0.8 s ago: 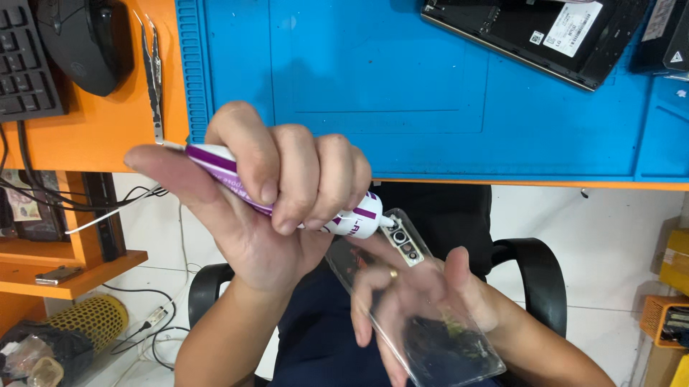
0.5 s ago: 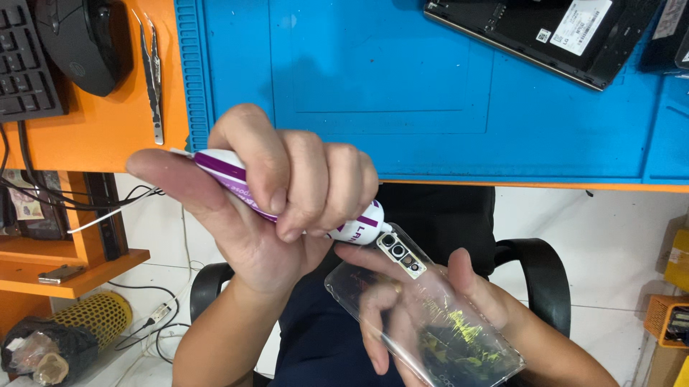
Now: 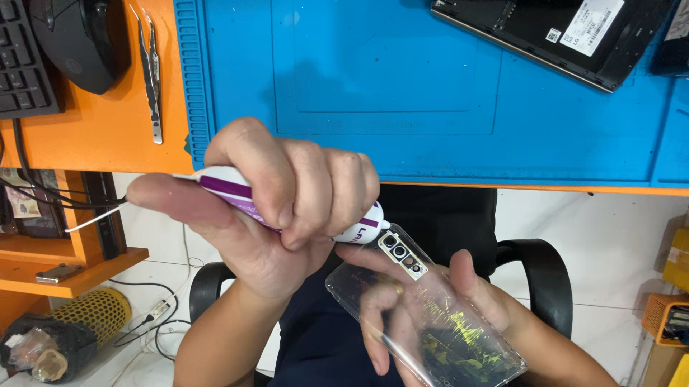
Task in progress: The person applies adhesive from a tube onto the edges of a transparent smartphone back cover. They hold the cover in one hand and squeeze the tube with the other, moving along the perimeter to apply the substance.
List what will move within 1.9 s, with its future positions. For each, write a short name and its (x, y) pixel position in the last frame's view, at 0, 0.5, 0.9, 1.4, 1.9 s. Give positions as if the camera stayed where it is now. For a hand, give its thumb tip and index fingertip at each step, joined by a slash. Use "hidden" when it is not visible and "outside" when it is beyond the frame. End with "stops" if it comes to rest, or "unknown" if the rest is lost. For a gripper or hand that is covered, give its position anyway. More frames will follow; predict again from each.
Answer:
white and purple glue tube: (291, 204) (292, 199) (209, 178) (203, 197) (313, 288)
transparent phone back cover: (425, 312) (427, 310) (432, 304) (426, 300) (393, 249)
left hand: (141, 194)/(284, 216) (138, 183)/(278, 208) (109, 135)/(173, 179) (104, 187)/(151, 193) (181, 293)/(280, 302)
right hand: (467, 255)/(337, 253) (467, 247)/(336, 250) (447, 216)/(334, 233) (458, 224)/(346, 211) (444, 218)/(377, 163)

